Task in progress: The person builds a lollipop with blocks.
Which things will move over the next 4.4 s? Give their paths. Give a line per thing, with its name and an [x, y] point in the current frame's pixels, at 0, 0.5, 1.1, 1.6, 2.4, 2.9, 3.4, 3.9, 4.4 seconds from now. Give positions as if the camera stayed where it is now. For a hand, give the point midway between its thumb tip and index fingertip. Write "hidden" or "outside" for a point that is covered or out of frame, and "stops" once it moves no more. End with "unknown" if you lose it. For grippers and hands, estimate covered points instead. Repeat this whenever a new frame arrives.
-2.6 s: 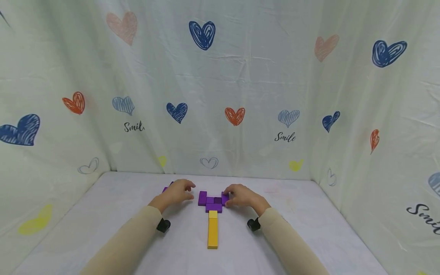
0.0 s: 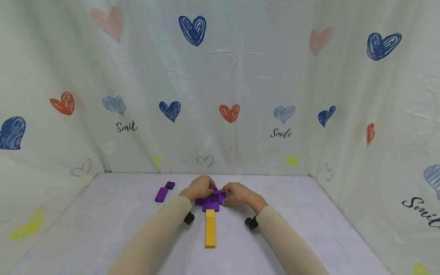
small dark purple square block: [170, 185] [170, 185] [170, 185] [170, 184] [171, 184] [175, 184] [192, 184] [204, 186] [209, 187]
left hand: [212, 192] [213, 194] [212, 192] [192, 186] [170, 186] [172, 187] [189, 187] [202, 187] [206, 189]

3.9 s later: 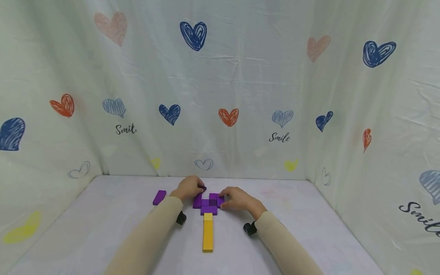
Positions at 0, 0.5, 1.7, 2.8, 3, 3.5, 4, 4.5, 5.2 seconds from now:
left hand: [201, 190] [205, 192] [204, 193] [205, 196] [205, 196] [205, 194] [197, 201] stops

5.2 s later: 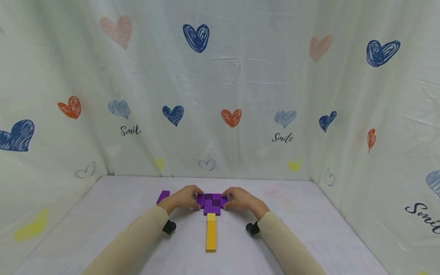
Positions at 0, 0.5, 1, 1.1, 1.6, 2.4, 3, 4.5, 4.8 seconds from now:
purple rectangular block: [163, 197] [163, 197] [163, 197] [164, 198] [163, 198] [172, 194] [193, 189] [211, 190] [212, 190]
left hand: [199, 203] [186, 200] [169, 202] [167, 202] [160, 203] [168, 197] [187, 192] [205, 190] [207, 191]

